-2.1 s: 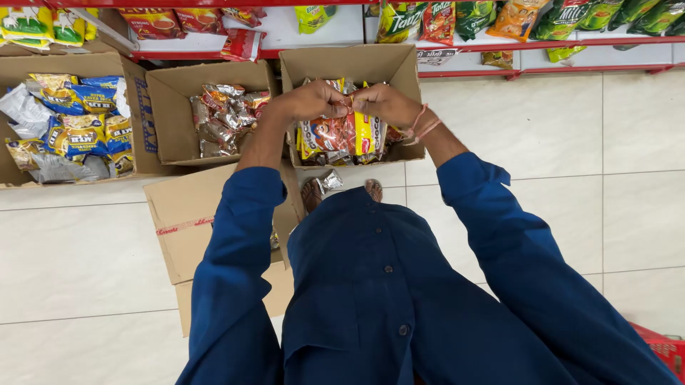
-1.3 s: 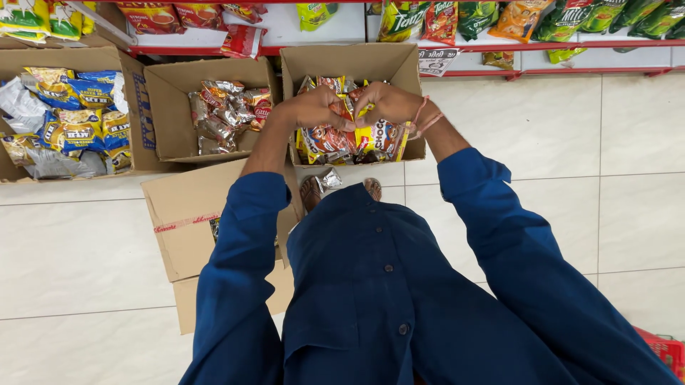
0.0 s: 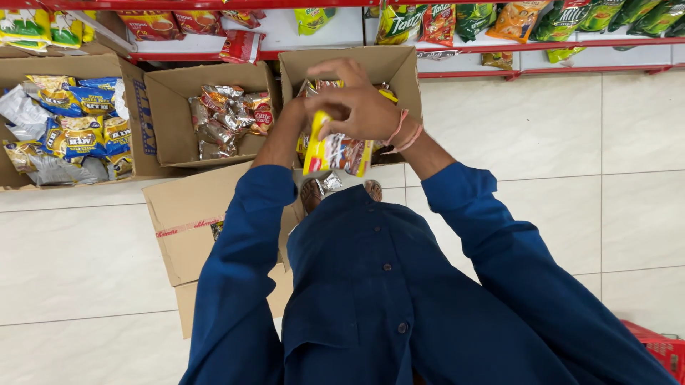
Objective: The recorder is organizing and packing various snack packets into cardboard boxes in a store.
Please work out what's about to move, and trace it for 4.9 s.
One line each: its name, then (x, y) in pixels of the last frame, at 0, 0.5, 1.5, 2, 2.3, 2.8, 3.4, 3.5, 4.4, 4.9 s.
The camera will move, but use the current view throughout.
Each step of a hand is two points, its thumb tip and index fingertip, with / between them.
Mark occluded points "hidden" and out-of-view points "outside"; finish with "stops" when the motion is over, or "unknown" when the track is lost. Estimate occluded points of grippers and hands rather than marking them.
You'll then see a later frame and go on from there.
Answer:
strip of yellow Chocos packets: (342, 152) (365, 147) (370, 150) (380, 124) (373, 121) (339, 157) (368, 150) (372, 144) (378, 139) (378, 125)
yellow Chocos packet: hidden (307, 145) (310, 153) (306, 134) (315, 126) hidden hidden hidden hidden hidden
yellow Chocos packet: hidden hidden hidden hidden hidden hidden (313, 151) (320, 145) (314, 141) (326, 115)
left hand: (363, 127)/(365, 122) (344, 121)/(329, 128) (337, 153)/(324, 144) (327, 119)/(324, 115) (334, 84)/(326, 80) (363, 128)/(356, 130) (347, 122)/(347, 128) (347, 115)/(347, 123) (331, 133)/(329, 128) (335, 72)/(331, 68)
right hand: (320, 137)/(312, 109) (345, 120)/(356, 131) (348, 151)/(352, 147) (367, 116)/(363, 113) (350, 94)/(355, 99) (317, 138)/(333, 110) (347, 127)/(352, 132) (350, 121)/(357, 128) (363, 133)/(361, 131) (349, 92)/(347, 95)

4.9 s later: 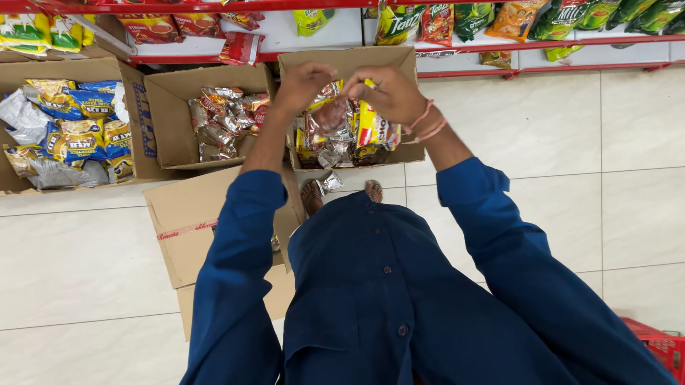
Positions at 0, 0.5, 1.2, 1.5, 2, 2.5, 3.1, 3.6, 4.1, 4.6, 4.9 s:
strip of yellow Chocos packets: (377, 126) (347, 161) (367, 135) (368, 140) (374, 144) (372, 127) (346, 161) (368, 150) (372, 154) (374, 148) (381, 134)
yellow Chocos packet: hidden hidden (321, 138) (315, 146) (310, 150) (320, 120) hidden hidden hidden hidden hidden
yellow Chocos packet: hidden hidden hidden hidden hidden hidden hidden (316, 152) (315, 154) (311, 150) (303, 136)
left hand: (335, 73)/(330, 69) (353, 133)/(354, 140) (345, 119)/(342, 122) (346, 137)/(330, 126) (332, 145)/(327, 140) (330, 86)/(330, 79) (365, 142)/(364, 139) (347, 136)/(337, 135) (341, 160)/(331, 152) (335, 148)/(325, 137) (323, 129)/(321, 123)
right hand: (348, 93)/(346, 96) (318, 147)/(313, 107) (348, 106)/(355, 116) (345, 120)/(344, 118) (350, 139)/(350, 137) (340, 109)/(347, 104) (326, 111)/(321, 84) (350, 123)/(359, 135) (353, 158)/(349, 141) (351, 152)/(352, 142) (365, 135)/(364, 130)

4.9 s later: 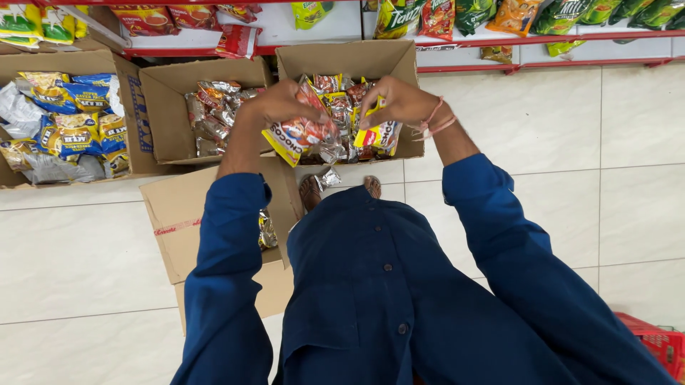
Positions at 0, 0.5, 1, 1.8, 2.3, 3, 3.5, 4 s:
strip of yellow Chocos packets: (379, 128) (360, 144) (355, 149) (372, 145) (375, 151) (374, 148) (370, 130) (374, 124)
yellow Chocos packet: hidden hidden (323, 151) (317, 148) (318, 152) (320, 150) (314, 135) (299, 121)
left hand: (320, 123)/(318, 118) (350, 97)/(348, 108) (357, 139)/(349, 131) (347, 144)/(341, 139) (345, 153)/(339, 146) (347, 144)/(341, 139) (335, 123)/(328, 117) (320, 105)/(316, 88)
right hand: (362, 130)/(361, 125) (318, 118)/(329, 124) (354, 109)/(348, 116) (351, 135)/(357, 134) (355, 153)/(357, 148) (355, 143)/(355, 136) (354, 119)/(355, 117) (357, 109)/(356, 105)

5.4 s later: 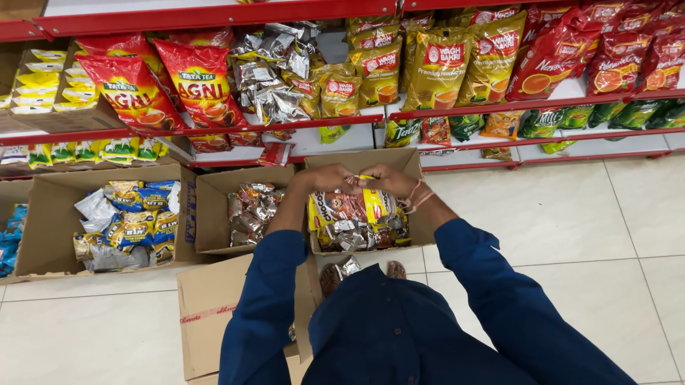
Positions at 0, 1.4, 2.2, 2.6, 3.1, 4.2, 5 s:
strip of yellow Chocos packets: (377, 205) (380, 220) (386, 205) (373, 213) (353, 232) (378, 205) (381, 217)
yellow Chocos packet: (335, 206) (330, 219) (328, 193) hidden hidden hidden hidden
left hand: (361, 192)/(357, 193) (348, 224)/(340, 212) (337, 173)/(332, 167) (352, 184)/(356, 200) (352, 195)/(356, 196) (358, 195)/(360, 196) (352, 215)/(356, 201)
right hand: (359, 184)/(358, 188) (361, 222)/(365, 215) (365, 194)/(366, 192) (344, 187)/(340, 189) (333, 211)/(337, 198) (362, 182)/(361, 191) (363, 211)/(361, 204)

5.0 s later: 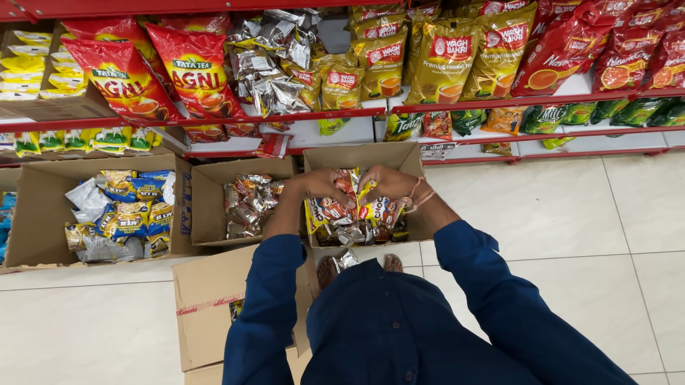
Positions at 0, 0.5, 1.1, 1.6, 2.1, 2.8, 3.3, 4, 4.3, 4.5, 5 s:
strip of yellow Chocos packets: (379, 210) (377, 203) (389, 187) (361, 209) (363, 218) (376, 191) (377, 211) (380, 184) (365, 182) (357, 199) (364, 209)
yellow Chocos packet: (330, 211) (327, 203) (317, 186) hidden hidden hidden hidden hidden hidden hidden hidden
yellow Chocos packet: hidden hidden hidden hidden (336, 222) (338, 196) (323, 213) (325, 180) hidden hidden hidden
left hand: (350, 208)/(354, 194) (348, 200)/(349, 188) (331, 175)/(331, 164) (359, 185)/(358, 182) (369, 204)/(371, 202) (355, 170)/(353, 175) (346, 212)/(347, 204) (338, 161)/(333, 157) (350, 147)/(340, 155) (356, 156)/(359, 174) (356, 199)/(364, 195)
right hand: (361, 204)/(359, 197) (359, 193)/(358, 188) (379, 173)/(380, 171) (341, 189)/(347, 193) (362, 189)/(347, 179) (365, 161)/(364, 172) (357, 208)/(361, 202) (366, 168)/(366, 166) (356, 168)/(353, 163) (347, 190)/(345, 183) (362, 182)/(350, 177)

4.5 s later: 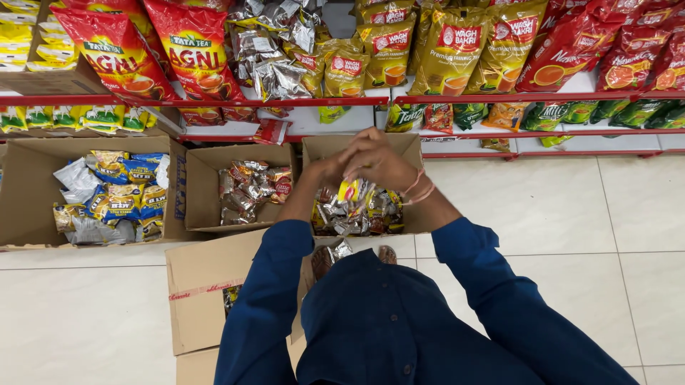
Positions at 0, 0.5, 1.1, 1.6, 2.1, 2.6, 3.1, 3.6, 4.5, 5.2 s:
strip of yellow Chocos packets: (356, 191) (363, 202) (375, 183) (377, 202) (382, 182) (368, 190) (355, 208) (373, 203) (376, 203) (381, 185)
yellow Chocos packet: hidden (331, 204) (340, 187) (326, 204) (311, 189) hidden hidden hidden hidden hidden
yellow Chocos packet: hidden hidden hidden hidden hidden hidden hidden (328, 206) (326, 203) (330, 175)
left hand: (357, 147)/(359, 166) (356, 191)/(363, 187) (354, 163)/(355, 165) (349, 205)/(351, 195) (330, 175)/(327, 169) (349, 152)/(346, 163) (363, 190)/(371, 183) (350, 191)/(344, 192) (349, 200)/(346, 193) (345, 161)/(341, 157)
right hand: (347, 181)/(346, 174) (363, 174)/(350, 168) (364, 156)/(366, 166) (357, 197)/(355, 191) (367, 171)/(368, 169) (355, 183)/(355, 176) (352, 189)/(341, 156) (355, 185)/(358, 186) (358, 197)/(358, 195) (367, 171)/(365, 169)

